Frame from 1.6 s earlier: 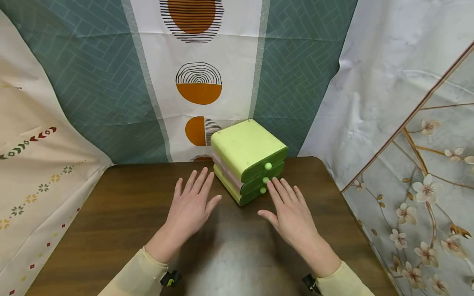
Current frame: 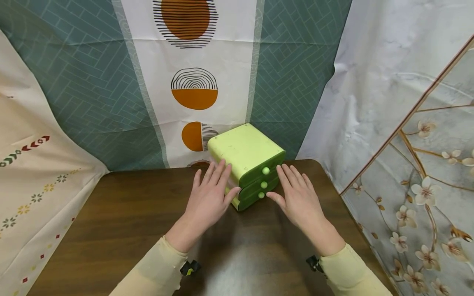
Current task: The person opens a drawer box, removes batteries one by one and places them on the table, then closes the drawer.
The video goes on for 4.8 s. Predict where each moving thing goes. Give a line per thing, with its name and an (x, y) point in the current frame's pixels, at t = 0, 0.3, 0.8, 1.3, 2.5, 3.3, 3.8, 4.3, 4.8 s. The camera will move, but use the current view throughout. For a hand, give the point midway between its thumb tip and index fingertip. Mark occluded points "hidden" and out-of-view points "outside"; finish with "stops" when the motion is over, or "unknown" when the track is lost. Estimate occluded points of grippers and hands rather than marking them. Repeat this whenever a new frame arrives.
dark green drawer with round knob: (264, 169) (264, 169) (264, 169) (264, 169) (262, 169) (258, 171) (254, 173) (250, 174) (246, 175)
right hand: (271, 181) (273, 176) (273, 169) (273, 164) (273, 162) (269, 167) (267, 170) (263, 172) (259, 175)

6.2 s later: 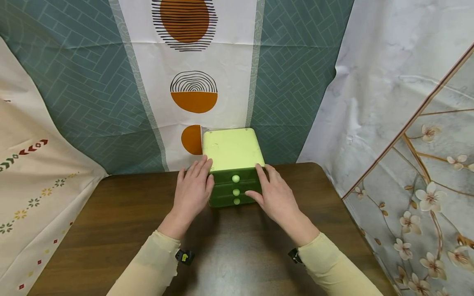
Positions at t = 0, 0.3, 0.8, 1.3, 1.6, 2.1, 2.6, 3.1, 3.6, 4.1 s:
left hand: (209, 168) (208, 167) (208, 166) (208, 165) (208, 165) (209, 160) (210, 150) (212, 144) unknown
right hand: (250, 179) (249, 179) (247, 178) (246, 177) (246, 178) (248, 178) (243, 180) (234, 185) (228, 184) (228, 179)

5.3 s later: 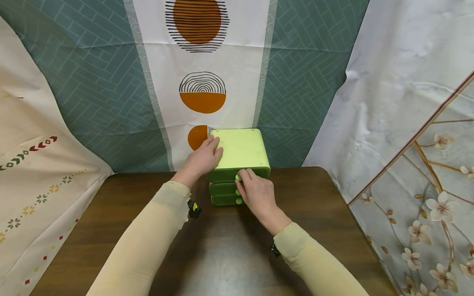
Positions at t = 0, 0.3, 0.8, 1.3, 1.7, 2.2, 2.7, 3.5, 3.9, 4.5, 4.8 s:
dark green drawer with round knob: (238, 174) (238, 174) (238, 176) (239, 177) (238, 178) (238, 181) (239, 183) (239, 186) (240, 187) stops
right hand: (235, 181) (235, 181) (236, 183) (236, 183) (236, 186) (237, 191) (238, 196) (239, 202) (239, 205) (240, 210) (239, 212)

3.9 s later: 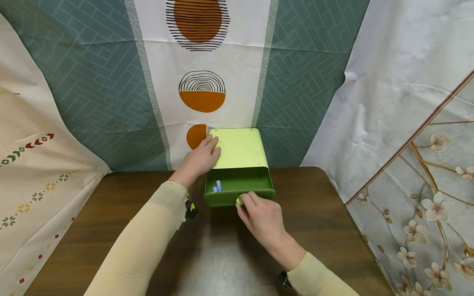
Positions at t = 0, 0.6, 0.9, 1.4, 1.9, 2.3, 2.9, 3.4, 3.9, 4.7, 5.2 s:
right hand: (238, 204) (239, 209) (238, 211) (239, 213) (239, 217) (238, 218) (238, 216) (237, 199) (229, 190) (221, 194) (219, 197)

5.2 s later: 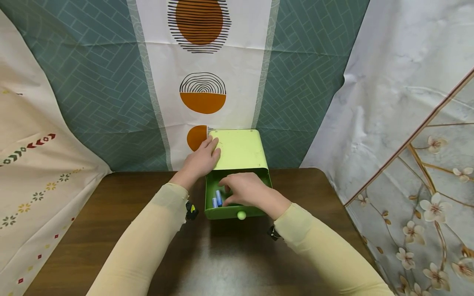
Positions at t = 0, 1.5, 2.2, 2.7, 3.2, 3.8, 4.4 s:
light blue battery: (219, 198) (219, 199) (221, 195) (229, 190) (242, 185) (258, 180) (277, 178)
right hand: (219, 198) (218, 202) (220, 199) (227, 195) (242, 191) (255, 182) (274, 179)

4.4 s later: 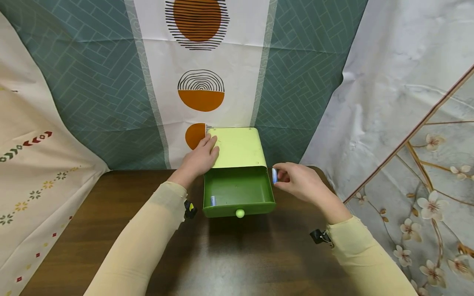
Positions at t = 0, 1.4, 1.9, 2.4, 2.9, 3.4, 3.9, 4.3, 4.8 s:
light blue battery: (275, 176) (283, 194) (282, 197) (281, 202) stops
right hand: (273, 178) (282, 197) (281, 200) stops

